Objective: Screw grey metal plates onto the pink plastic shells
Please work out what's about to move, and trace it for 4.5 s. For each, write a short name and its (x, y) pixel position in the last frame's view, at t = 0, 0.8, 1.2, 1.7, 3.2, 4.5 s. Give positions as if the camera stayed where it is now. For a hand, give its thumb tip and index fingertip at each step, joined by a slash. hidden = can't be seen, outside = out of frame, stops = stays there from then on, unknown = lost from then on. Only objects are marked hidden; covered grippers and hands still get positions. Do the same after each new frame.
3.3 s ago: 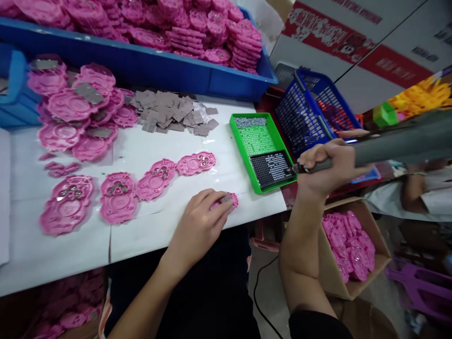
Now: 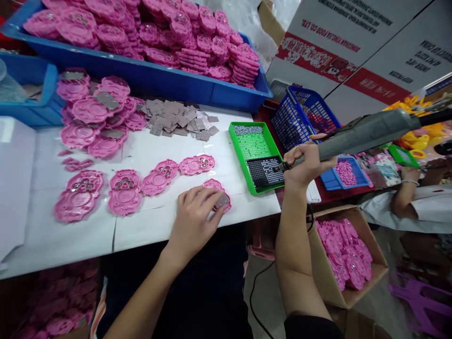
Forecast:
grey electric screwdriver: (357, 137) (345, 136) (364, 161) (296, 161) (352, 171) (353, 136)
left hand: (222, 205)/(224, 195) (225, 208)/(228, 203) (225, 209)/(226, 205) (225, 208)/(224, 204) (221, 206)/(226, 200) (218, 205)/(220, 193)
right hand: (303, 145)/(315, 140) (296, 145)/(305, 142) (303, 154)/(315, 154) (239, 175)/(249, 166) (320, 166)/(330, 156) (301, 145)/(309, 147)

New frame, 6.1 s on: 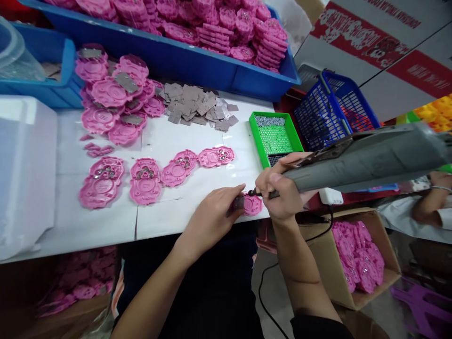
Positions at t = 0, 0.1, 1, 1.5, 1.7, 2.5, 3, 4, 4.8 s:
grey electric screwdriver: (357, 163) (356, 162) (338, 154) (331, 156) (329, 155) (439, 178) (447, 175) (437, 188) (417, 185)
pink plastic shell: (246, 204) (247, 204) (247, 203) (246, 205) (246, 204) (247, 205) (151, 118) (173, 116) (173, 116)
grey metal plate: (239, 202) (238, 202) (238, 202) (238, 203) (238, 202) hidden hidden hidden (169, 121)
left hand: (241, 207)/(247, 185) (241, 207)/(248, 185) (240, 207)/(245, 183) (240, 208)/(246, 183) (240, 207)/(246, 183) (247, 219)/(247, 210) (173, 128)/(163, 111) (212, 123)/(214, 127) (204, 229)/(227, 220)
right hand: (273, 171)/(285, 164) (273, 169)/(283, 164) (259, 170)/(270, 163) (258, 173)/(268, 163) (257, 175)/(268, 159) (384, 170)/(406, 167) (377, 168)/(395, 163) (381, 178)/(398, 171) (366, 174)/(382, 166)

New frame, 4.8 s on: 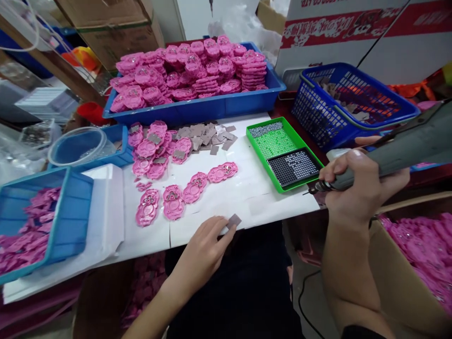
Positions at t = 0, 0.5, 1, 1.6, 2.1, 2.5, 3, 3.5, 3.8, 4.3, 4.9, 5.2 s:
grey electric screwdriver: (403, 151) (417, 141) (418, 106) (388, 109) (385, 113) (412, 114) (415, 135) (412, 147) (387, 171) (323, 170) (317, 171) (307, 171)
pink plastic shell: (222, 172) (222, 172) (222, 172) (222, 172) (222, 172) (227, 172) (228, 170) (239, 183) (259, 215) (257, 217) stops
grey metal plate: (232, 222) (230, 227) hidden hidden hidden (227, 171) (226, 171) (240, 179) (257, 210) stops
left hand: (220, 237)/(238, 226) (224, 238)/(239, 233) (224, 187)/(234, 186) (228, 177)/(234, 177) (232, 176)/(235, 174) (231, 173)/(234, 168) (233, 171)/(236, 172) (244, 188)/(246, 188) (259, 224)/(267, 216) (261, 217)/(263, 209) (260, 216)/(263, 205) (257, 217)/(260, 205)
right hand: (348, 153)/(362, 142) (352, 148)/(362, 138) (344, 128)/(353, 122) (326, 133)/(334, 131) (324, 135)/(331, 130) (338, 134)/(348, 127) (365, 143)/(376, 133) (376, 144)/(385, 133) (357, 170)/(364, 152) (283, 187)/(291, 174) (285, 185)/(292, 174) (274, 183)/(283, 175)

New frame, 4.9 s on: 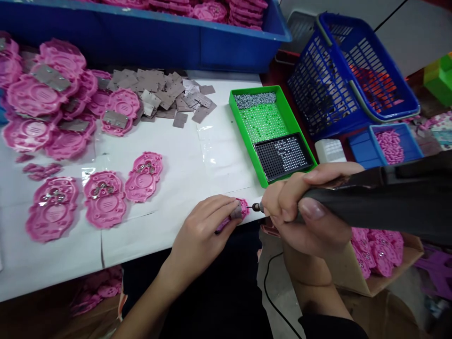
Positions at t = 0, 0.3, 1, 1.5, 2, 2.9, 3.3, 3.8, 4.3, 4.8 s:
grey electric screwdriver: (381, 200) (359, 195) (360, 190) (363, 198) (359, 194) (348, 194) (344, 197) (345, 196) (428, 145) outside
left hand: (240, 217)/(245, 204) (236, 217)/(241, 204) (237, 215)/(238, 198) (240, 215)/(241, 204) (240, 215)/(243, 205) (238, 215)/(241, 204) (238, 215)/(242, 202) (237, 213)/(234, 186) (238, 215)/(237, 200) (240, 217)/(243, 209)
right hand: (297, 205)/(318, 189) (279, 199)/(298, 187) (276, 198)/(295, 178) (282, 203)/(302, 186) (284, 200)/(304, 181) (260, 204)/(267, 169) (263, 205)/(274, 170) (264, 208)/(272, 175) unknown

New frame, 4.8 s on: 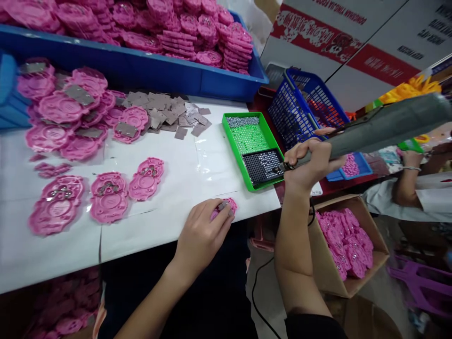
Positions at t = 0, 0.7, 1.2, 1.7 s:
grey electric screwdriver: (371, 130) (360, 131) (358, 132) (365, 130)

